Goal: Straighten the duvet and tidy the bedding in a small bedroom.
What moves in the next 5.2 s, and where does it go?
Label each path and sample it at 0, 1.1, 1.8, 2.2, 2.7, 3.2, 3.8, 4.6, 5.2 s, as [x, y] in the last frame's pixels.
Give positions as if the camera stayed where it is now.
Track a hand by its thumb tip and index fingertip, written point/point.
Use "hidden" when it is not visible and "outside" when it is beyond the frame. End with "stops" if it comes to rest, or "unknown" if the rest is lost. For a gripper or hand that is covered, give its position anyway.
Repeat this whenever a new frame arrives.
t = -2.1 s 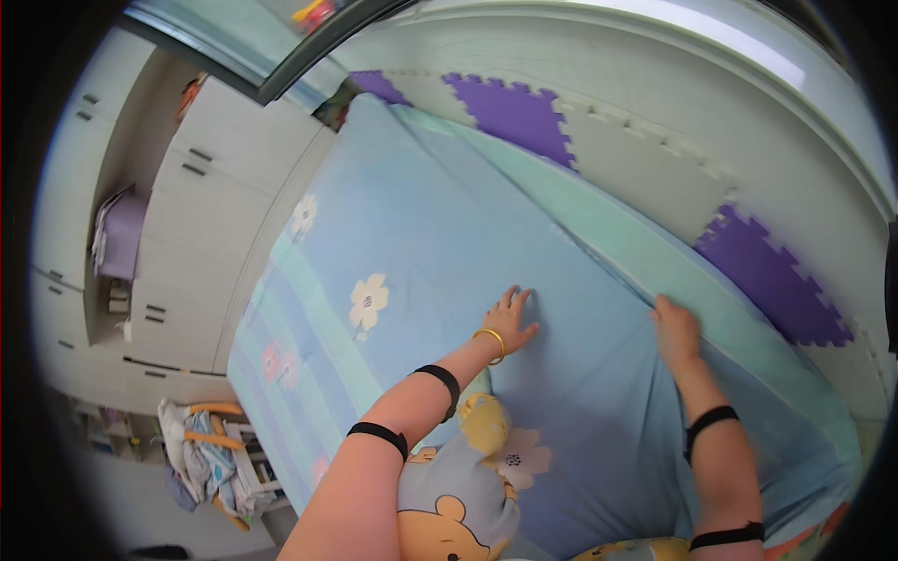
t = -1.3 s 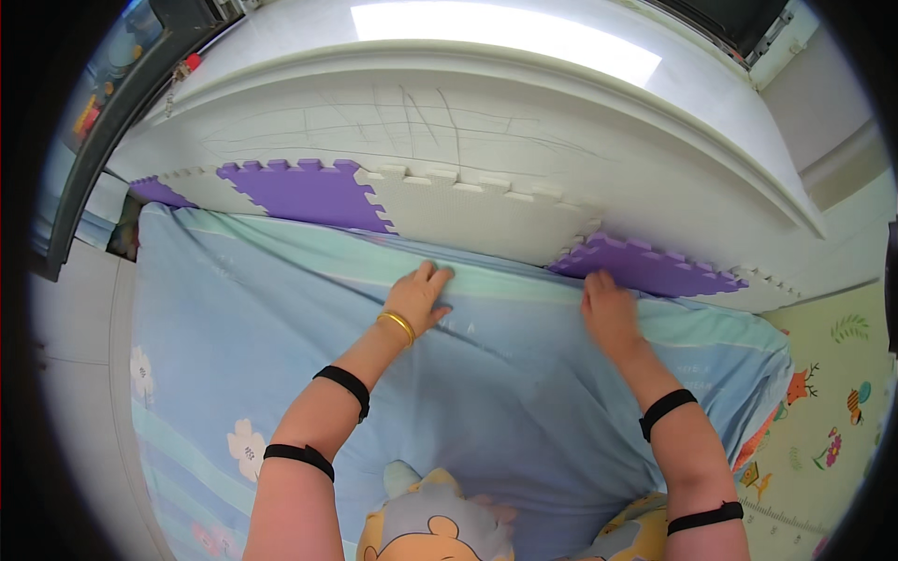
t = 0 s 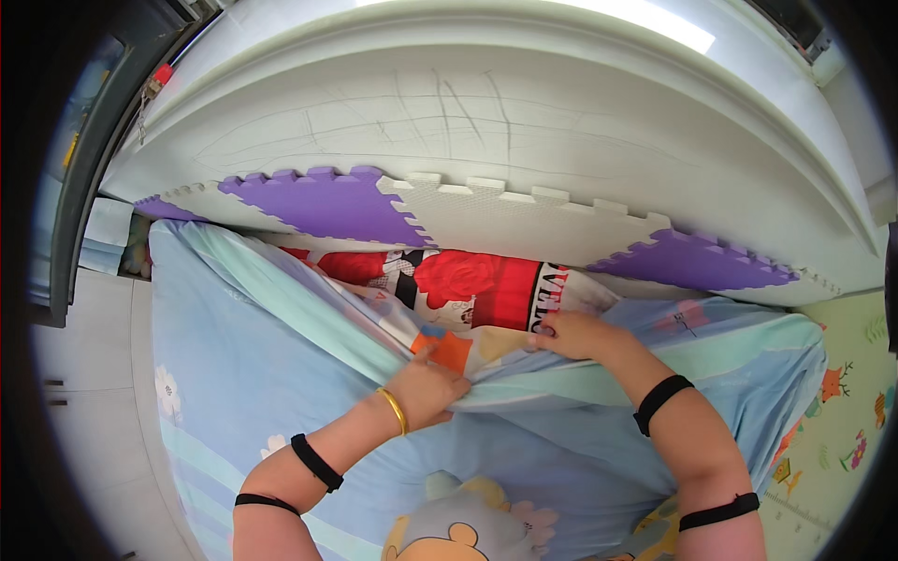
light blue floral bed sheet: [421, 428] [429, 410] [491, 401] [506, 398] [509, 400] [480, 412] [461, 419] [417, 430] [424, 419]
red and white patterned quilt: [470, 288] [470, 288] [470, 288] [470, 288] [530, 295] [532, 327] [518, 345] hidden hidden
orange patterned mattress pad: [467, 348] [508, 320] [511, 310] [517, 292] hidden hidden hidden hidden hidden
left hand: [443, 413]/[453, 389] [477, 325]/[466, 298] [471, 318]/[475, 290] [468, 281]/[466, 261] [471, 319]/[467, 314] [487, 309]/[471, 337] [487, 317]/[477, 338] [447, 325]/[447, 345] [442, 324]/[444, 304]
right hand: [530, 344]/[545, 331] [547, 337]/[552, 326] [563, 329]/[575, 315] [577, 306]/[588, 297] [576, 356]/[584, 330] [585, 386]/[601, 377] [549, 362]/[560, 352] [540, 387]/[550, 350] [528, 432]/[542, 381]

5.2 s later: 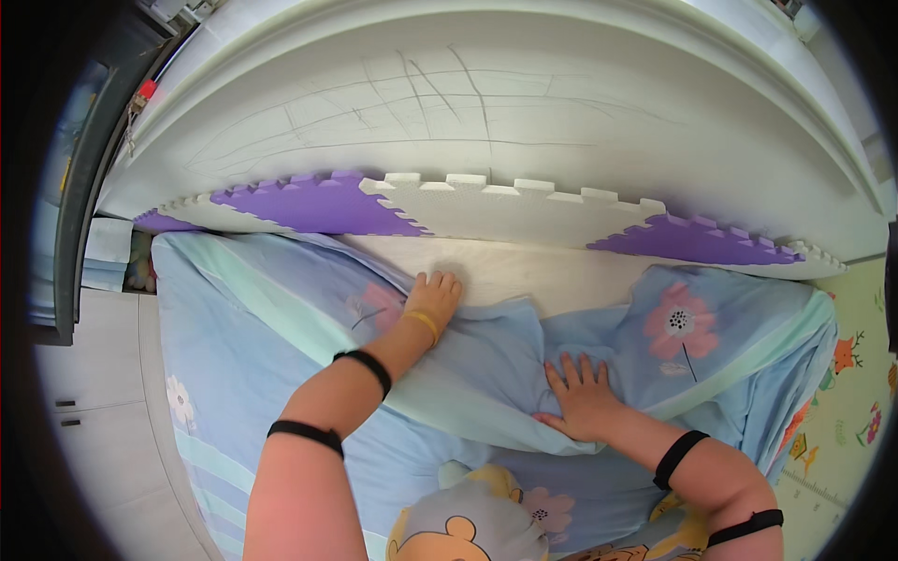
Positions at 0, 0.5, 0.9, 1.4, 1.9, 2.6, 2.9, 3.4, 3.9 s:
light blue floral bed sheet: [435, 407] [423, 421] [407, 437] [422, 424] [427, 429] [435, 424] [431, 433] [437, 429] [480, 409]
purple and white foam puzzle mat strip: [505, 213] [505, 213] [506, 231] [489, 166] stops
left hand: [449, 311]/[449, 290] [449, 353]/[444, 352] [448, 347]/[445, 341] [469, 355]/[479, 350] [471, 357]/[479, 350] [474, 356]/[480, 350] [474, 354]/[485, 349] [481, 354]/[492, 347] [467, 351]/[474, 342]
right hand: [539, 416]/[552, 363] [522, 305]/[515, 284] [489, 256]/[482, 240] [508, 226]/[511, 224] [504, 254]/[510, 242] [510, 248]/[512, 245] [493, 274]/[491, 270] [495, 229]/[499, 223] [805, 480]/[805, 482]

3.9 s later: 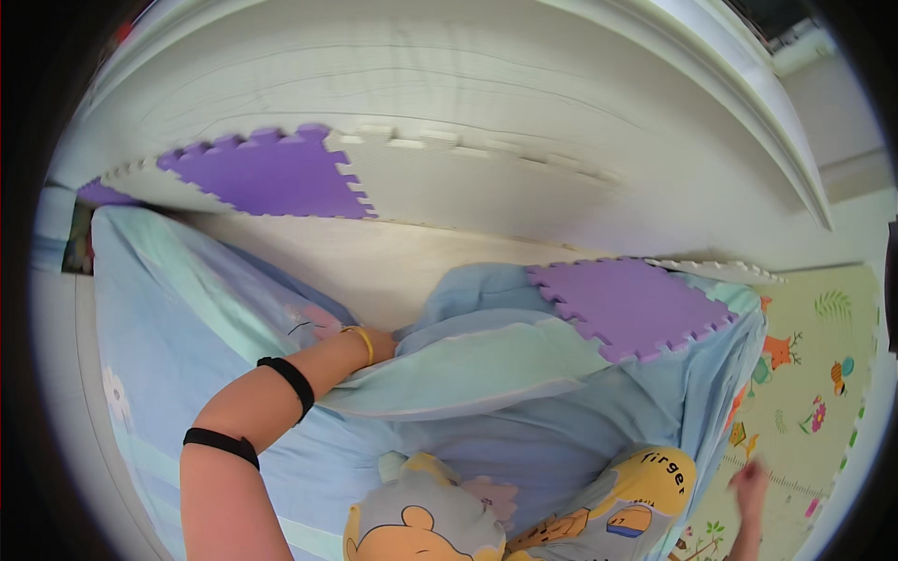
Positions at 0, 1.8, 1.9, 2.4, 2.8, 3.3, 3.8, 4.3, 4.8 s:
light blue floral bed sheet: [414, 414] [315, 394] [309, 395] [257, 345] [262, 354] [250, 359] [243, 364] [356, 357] [470, 364]
left hand: [400, 356]/[407, 346] [293, 295]/[285, 284] [283, 265]/[279, 260] [295, 370]/[262, 358] [302, 317]/[268, 300] [274, 263]/[250, 263] [279, 290]/[244, 281] [334, 281]/[300, 252] [406, 288]/[391, 237]
right hand: [740, 481]/[740, 482] [543, 327]/[551, 316] [560, 322]/[569, 312] [421, 264]/[430, 237] [420, 229]/[433, 233] [399, 231]/[403, 228] [434, 220]/[438, 217] [546, 316]/[549, 302] [678, 320]/[684, 301]

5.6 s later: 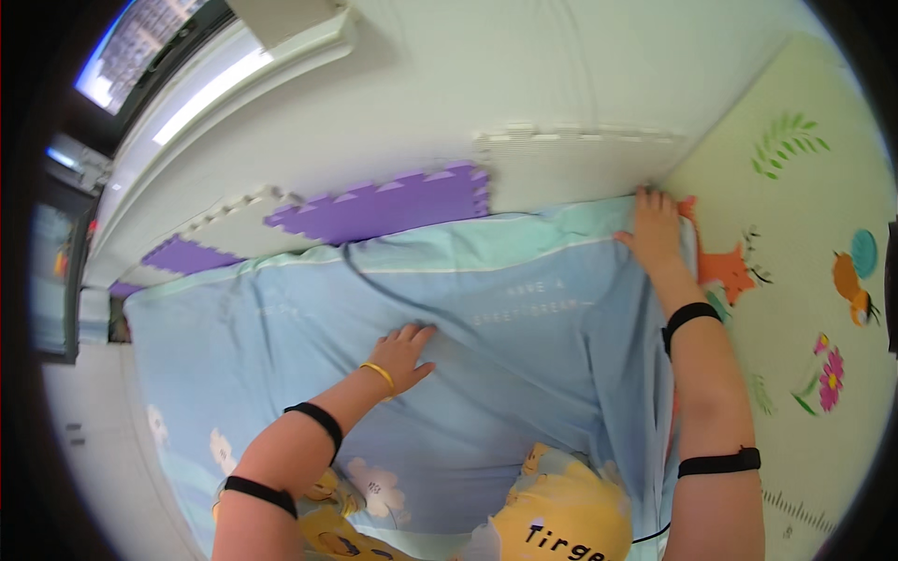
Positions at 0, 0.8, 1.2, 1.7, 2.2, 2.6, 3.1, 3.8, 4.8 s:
light blue floral bed sheet: [407, 393] [387, 391] [429, 380] [378, 383] [367, 386] [365, 382] [390, 367] [382, 368] [441, 423]
left hand: [429, 365]/[430, 329] [470, 306]/[435, 282] [583, 314]/[568, 276] [561, 305]/[541, 269] [573, 284]/[549, 244] [559, 279]/[553, 252] [648, 340]/[624, 314] [594, 366]/[578, 356] [531, 309]/[521, 311]
right hand: [623, 229]/[643, 191] [686, 249]/[701, 237] [694, 248]/[696, 243] [641, 218]/[644, 217] [702, 184]/[688, 188] [675, 225]/[687, 208] [634, 300]/[647, 275] [588, 262]/[600, 244] [637, 281]/[632, 269]

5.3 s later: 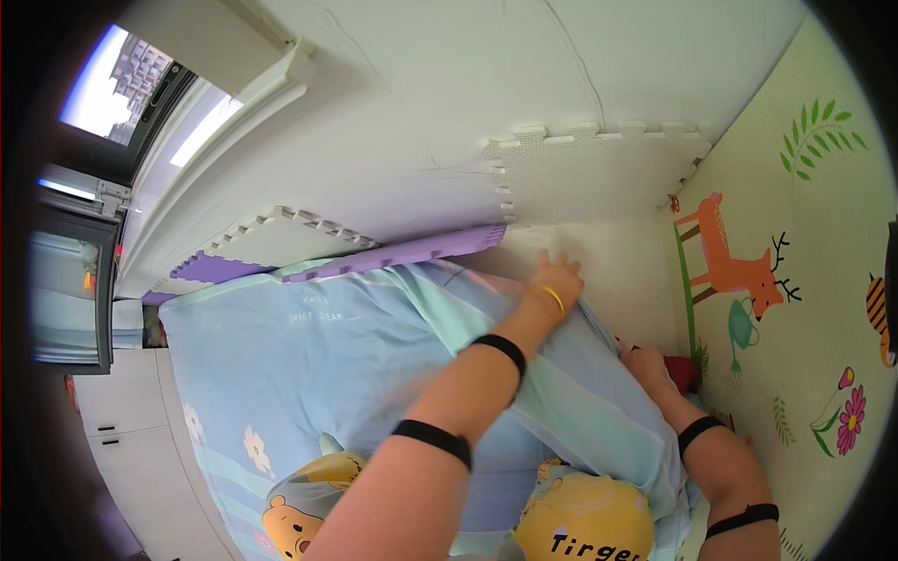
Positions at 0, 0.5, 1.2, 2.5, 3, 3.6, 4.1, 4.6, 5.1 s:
light blue floral bed sheet: [379, 379] [373, 385] [371, 387] [452, 399] [470, 389] [432, 344] [446, 346] [400, 361] [362, 377]
red and white patterned quilt: [678, 372] hidden hidden [695, 359] hidden hidden hidden hidden hidden
left hand: [566, 306]/[563, 295] [582, 339]/[563, 323] [570, 350]/[554, 327] [569, 345]/[555, 319] [548, 312]/[539, 300] [544, 351]/[548, 311] [658, 364]/[677, 315] [495, 360]/[504, 338] [455, 385]/[420, 366]
right hand: [626, 360]/[627, 362] [675, 337]/[674, 328] [537, 270]/[538, 268] outside [608, 436]/[621, 410] [675, 310]/[693, 270] [789, 332]/[798, 312] [624, 334]/[639, 307] [502, 326]/[481, 296]

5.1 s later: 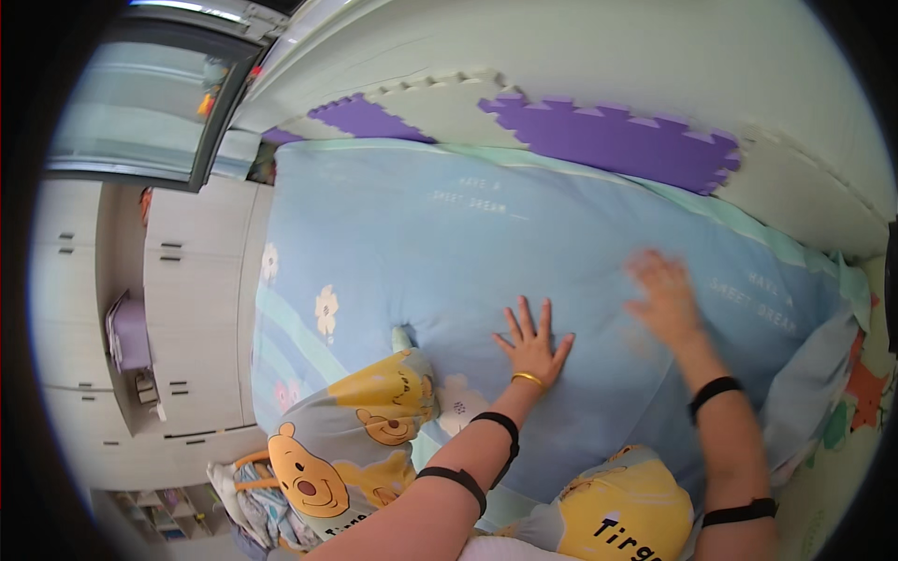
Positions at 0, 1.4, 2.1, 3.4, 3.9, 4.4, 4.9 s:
left hand: [567, 336]/[542, 300] [401, 410]/[392, 418] [419, 416]/[399, 413] [340, 504]/[344, 494] [353, 509]/[359, 499] [387, 517]/[394, 505] [463, 559]/[476, 548]
right hand: [643, 301]/[641, 262] [610, 403]/[625, 388] [605, 399]/[623, 356] outside outside outside outside

